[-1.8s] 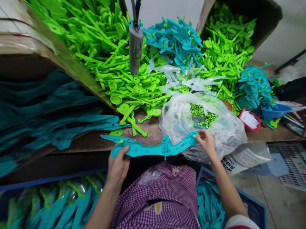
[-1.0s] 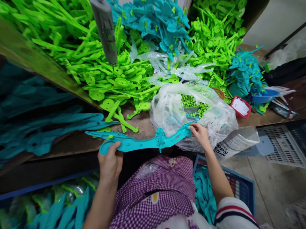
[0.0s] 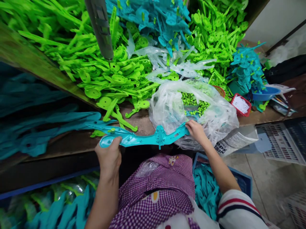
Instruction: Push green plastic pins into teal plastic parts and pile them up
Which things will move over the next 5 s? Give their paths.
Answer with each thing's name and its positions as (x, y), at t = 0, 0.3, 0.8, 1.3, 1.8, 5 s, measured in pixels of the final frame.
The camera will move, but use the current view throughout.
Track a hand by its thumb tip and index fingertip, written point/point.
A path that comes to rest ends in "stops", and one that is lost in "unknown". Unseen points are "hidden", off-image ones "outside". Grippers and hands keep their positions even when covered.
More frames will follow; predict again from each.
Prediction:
teal plastic bow-shaped part: (160, 137) (159, 137) (160, 138) (171, 151) (278, 72) hidden
left hand: (123, 135)/(115, 137) (124, 138)/(117, 140) (124, 139)/(117, 140) (127, 125)/(125, 123) (167, 136)/(167, 133) unknown
right hand: (187, 125)/(185, 125) (188, 125)/(185, 124) (187, 127)/(184, 124) (213, 145)/(210, 146) (276, 105)/(266, 110) unknown

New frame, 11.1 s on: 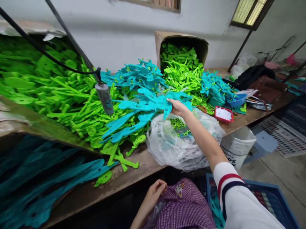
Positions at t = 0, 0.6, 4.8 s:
left hand: (166, 185)/(167, 188) (150, 180)/(151, 167) unknown
right hand: (166, 100)/(166, 103) (186, 173)/(186, 173) (244, 121)/(245, 120)

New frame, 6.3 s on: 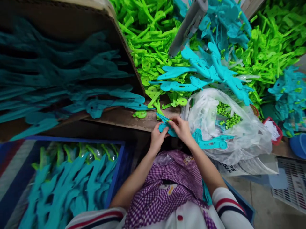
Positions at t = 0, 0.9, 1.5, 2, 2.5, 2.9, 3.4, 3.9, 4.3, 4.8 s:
small green pin: hidden hidden hidden hidden (238, 138) (227, 138) (225, 138) (223, 137) (225, 138) (224, 135)
left hand: (169, 127)/(165, 123) (168, 127)/(166, 123) (169, 128)/(164, 121) (169, 127)/(162, 117) (212, 146)/(215, 140) (211, 145)/(214, 141) stops
right hand: (170, 122)/(170, 121) (166, 122)/(166, 121) (221, 123)/(218, 121) (222, 120)/(222, 121) (239, 139)/(238, 138) (228, 139)/(226, 137) (224, 138)/(222, 136) (223, 137)/(221, 135) (226, 139)/(224, 136) (223, 137)/(220, 135)

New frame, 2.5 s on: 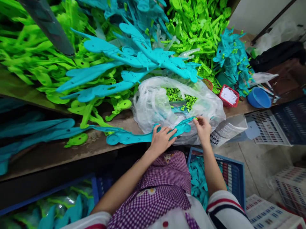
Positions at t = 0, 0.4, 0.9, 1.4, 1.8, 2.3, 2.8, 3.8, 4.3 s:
small green pin: (196, 119) (189, 122) (188, 123) (186, 123) (188, 123) (186, 121) (189, 122) (187, 122) hidden
right hand: (196, 120)/(197, 118) (189, 123)/(189, 121) (186, 123)/(186, 122) (185, 123)/(185, 121) (188, 124)/(187, 122) (186, 123)/(184, 122) (189, 124)/(187, 122) (186, 123)/(186, 122) (186, 123)/(184, 122)

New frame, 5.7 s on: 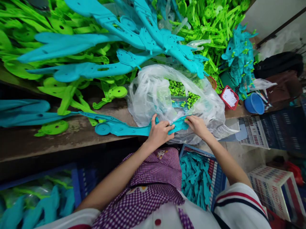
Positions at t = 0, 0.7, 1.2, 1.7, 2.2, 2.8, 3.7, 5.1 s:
teal plastic bow-shaped part: (154, 129) (153, 132) (217, 83) (251, 48) hidden hidden hidden hidden
teal plastic bow-shaped part: hidden hidden hidden hidden hidden (166, 39) hidden (164, 132)
left hand: (174, 132)/(175, 127) (173, 139)/(176, 133) (172, 150)/(186, 148) (170, 138)/(178, 131) (182, 113)/(188, 106) (170, 55)/(175, 41) (169, 173)/(171, 127) (116, 125)/(112, 118)
right hand: (185, 121)/(184, 120) (189, 128)/(186, 120) (231, 115)/(227, 115) (265, 48)/(262, 50) unknown

